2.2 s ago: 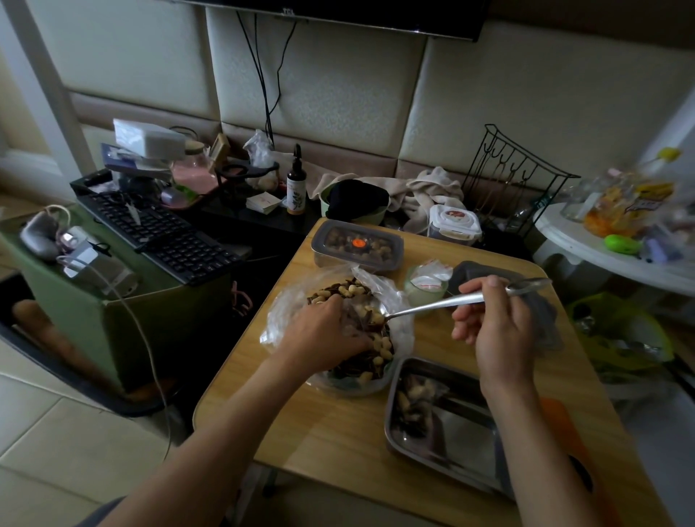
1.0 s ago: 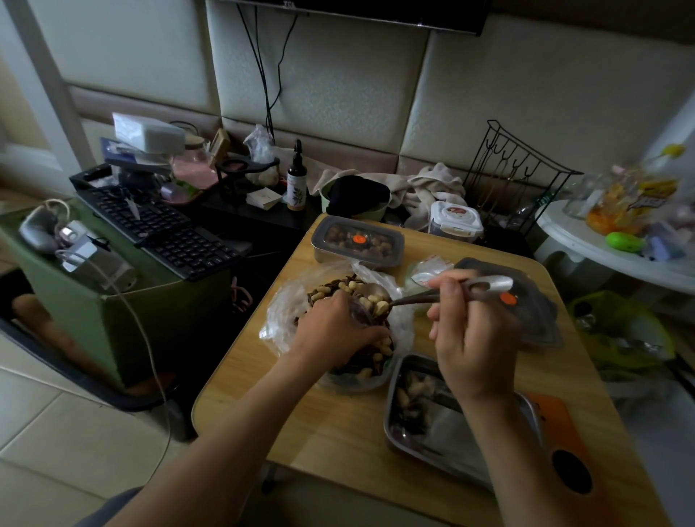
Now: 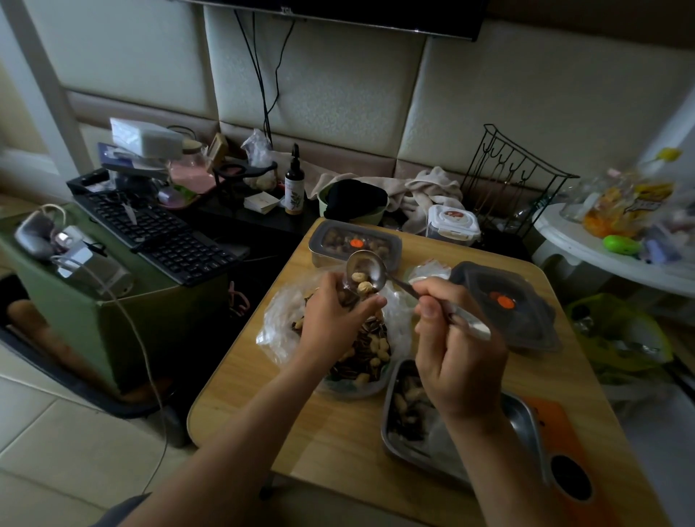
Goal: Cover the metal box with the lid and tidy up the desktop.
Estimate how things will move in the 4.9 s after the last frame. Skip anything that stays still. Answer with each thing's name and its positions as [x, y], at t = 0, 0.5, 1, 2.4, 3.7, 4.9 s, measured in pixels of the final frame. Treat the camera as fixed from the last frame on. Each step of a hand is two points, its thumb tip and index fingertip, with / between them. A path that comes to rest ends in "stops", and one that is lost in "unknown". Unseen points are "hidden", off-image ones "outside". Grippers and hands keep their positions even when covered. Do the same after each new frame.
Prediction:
metal spoon: [410, 291] [413, 294] [425, 300] [442, 306] [404, 297] [409, 299]
small clear zip bag of nuts: [351, 299] [360, 314] [362, 320] [368, 323] [345, 304] [328, 306]
left hand: [383, 297]/[355, 281] [398, 326]/[358, 290] [361, 338]/[363, 291] [362, 328]/[365, 310] [362, 301]/[336, 270] [330, 305]/[310, 275]
right hand: [440, 292]/[421, 285] [444, 289]/[426, 284] [451, 290]/[440, 289] [472, 292]/[454, 297] [427, 301]/[410, 291] [438, 277]/[422, 290]

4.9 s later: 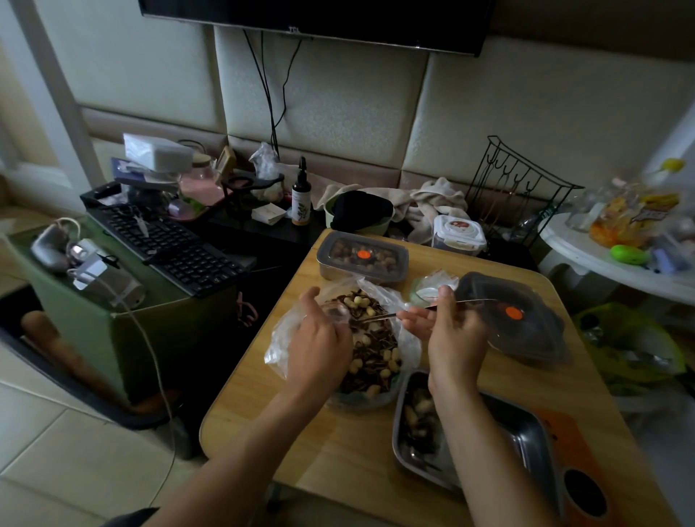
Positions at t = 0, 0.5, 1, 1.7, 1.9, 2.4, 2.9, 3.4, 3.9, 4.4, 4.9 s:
metal spoon: [418, 311] [413, 306] [415, 304] [454, 306] [458, 309] [419, 305] [418, 303] [416, 306] [440, 301] [438, 317] [413, 315]
small clear zip bag of nuts: [338, 317] [347, 324] [352, 329] [360, 325] [362, 325] [363, 320] [359, 317] [358, 317] [361, 313] [346, 319] [344, 323]
left hand: [339, 317]/[320, 287] [343, 336]/[325, 305] [358, 340]/[341, 320] [368, 332]/[360, 325] [371, 331]/[358, 325] [381, 322]/[361, 309] [380, 319]/[360, 306] [376, 312]/[359, 304] [379, 317]/[358, 302] [359, 315]/[350, 307] [354, 321]/[344, 311]
right hand: [447, 289]/[431, 302] [450, 286]/[436, 297] [427, 288]/[421, 297] [489, 289]/[466, 294] [497, 289]/[474, 298] [440, 303]/[425, 302] [443, 304]/[427, 300] [441, 310]/[422, 305] [467, 298]/[448, 295] [474, 293]/[456, 306] [447, 298]/[432, 306]

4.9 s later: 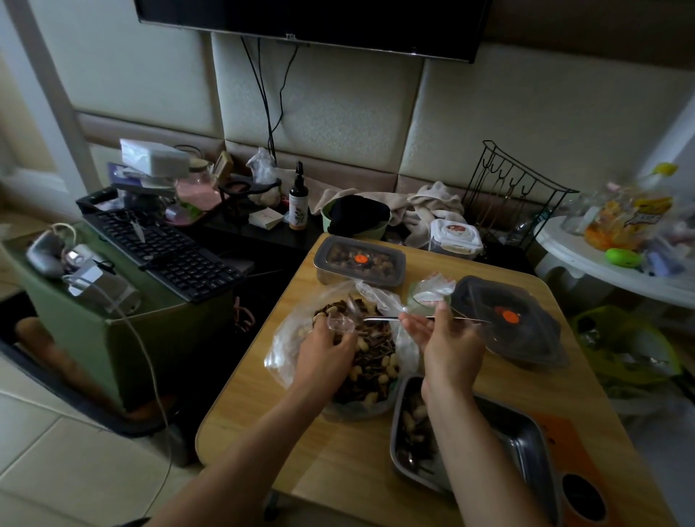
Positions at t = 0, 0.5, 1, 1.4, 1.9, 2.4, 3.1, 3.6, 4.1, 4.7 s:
metal spoon: [410, 319] [403, 315] [425, 321] [421, 321] [417, 325] [408, 333] [435, 336] [445, 345] [446, 352] [447, 330]
small clear zip bag of nuts: [341, 328] [343, 328] [347, 332] [355, 330] [357, 327] [352, 330] [330, 308] [343, 327] stops
left hand: [351, 326]/[341, 316] [353, 325]/[340, 316] [356, 330]/[342, 320] [365, 324]/[349, 321] [375, 320]/[353, 313] [378, 323]/[355, 310] [347, 301]/[343, 302] [356, 326]/[352, 320] [359, 328]/[354, 323] [361, 331]/[351, 316]
right hand: [443, 303]/[429, 310] [417, 304]/[414, 307] [454, 305]/[441, 311] [442, 312]/[427, 317] [436, 322]/[420, 325] [422, 333]/[408, 337] [463, 301]/[453, 318] [474, 312]/[460, 330] [455, 317]/[450, 333] [466, 309]/[454, 314]

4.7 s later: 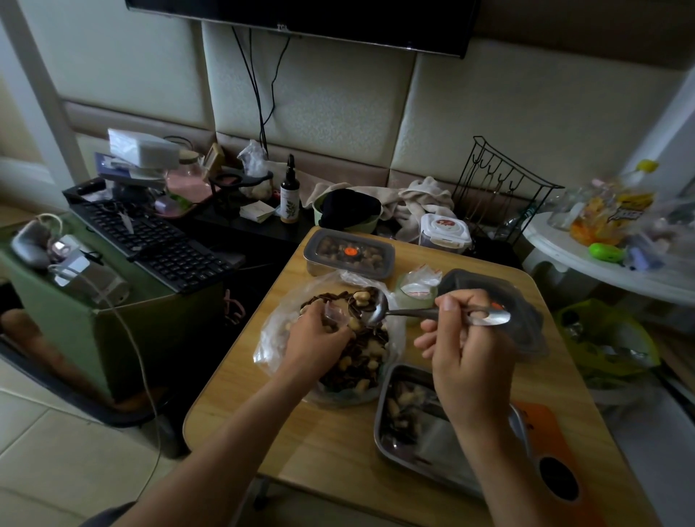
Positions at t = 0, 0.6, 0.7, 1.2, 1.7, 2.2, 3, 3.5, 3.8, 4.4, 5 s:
metal spoon: [426, 314] [430, 336] [430, 338] [464, 375] stops
small clear zip bag of nuts: [336, 316] [343, 318] [346, 321] [354, 331] [354, 333] [359, 340] [357, 340] [363, 341] stops
left hand: [349, 321]/[339, 306] [356, 317]/[351, 313] [360, 319]/[354, 316] [366, 345]/[356, 314] [376, 351]/[358, 317] [357, 316]/[361, 325] [362, 321]/[367, 324] [369, 325]/[377, 328] [372, 328]/[375, 329] [375, 326]/[379, 327] [372, 322]/[379, 325]
right hand: [449, 297]/[437, 302] [427, 328]/[412, 344] [418, 334]/[402, 358] [358, 340]/[348, 324] [370, 332]/[365, 337] [384, 319]/[378, 322] [377, 320]/[372, 325] [380, 319]/[375, 327] [378, 322]/[377, 329] [384, 317]/[380, 326] [379, 318]/[374, 327]

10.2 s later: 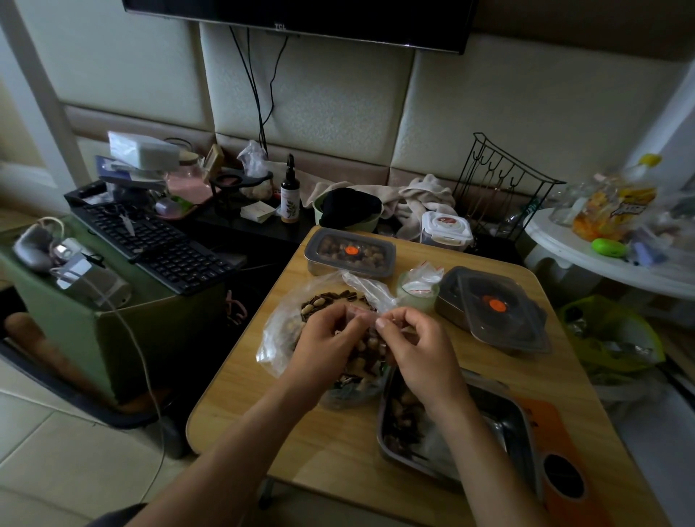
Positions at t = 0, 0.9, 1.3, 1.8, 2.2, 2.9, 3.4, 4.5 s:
small clear zip bag of nuts: [366, 346] [367, 351] [391, 340] [418, 374] [440, 422] [430, 409] [429, 407] [442, 411]
left hand: [367, 312]/[373, 321] [371, 322]/[374, 324] [399, 362]/[396, 310] [423, 388]/[417, 350] [426, 412]/[436, 371] [394, 394]/[403, 368] [395, 394]/[407, 374] [362, 323]/[371, 329]
right hand: [379, 316]/[377, 326] [384, 319]/[383, 328] [407, 318]/[410, 312] [425, 358]/[412, 359] [457, 394]/[463, 421] [443, 423]/[454, 382] [441, 420]/[453, 391] [449, 274]/[440, 270]

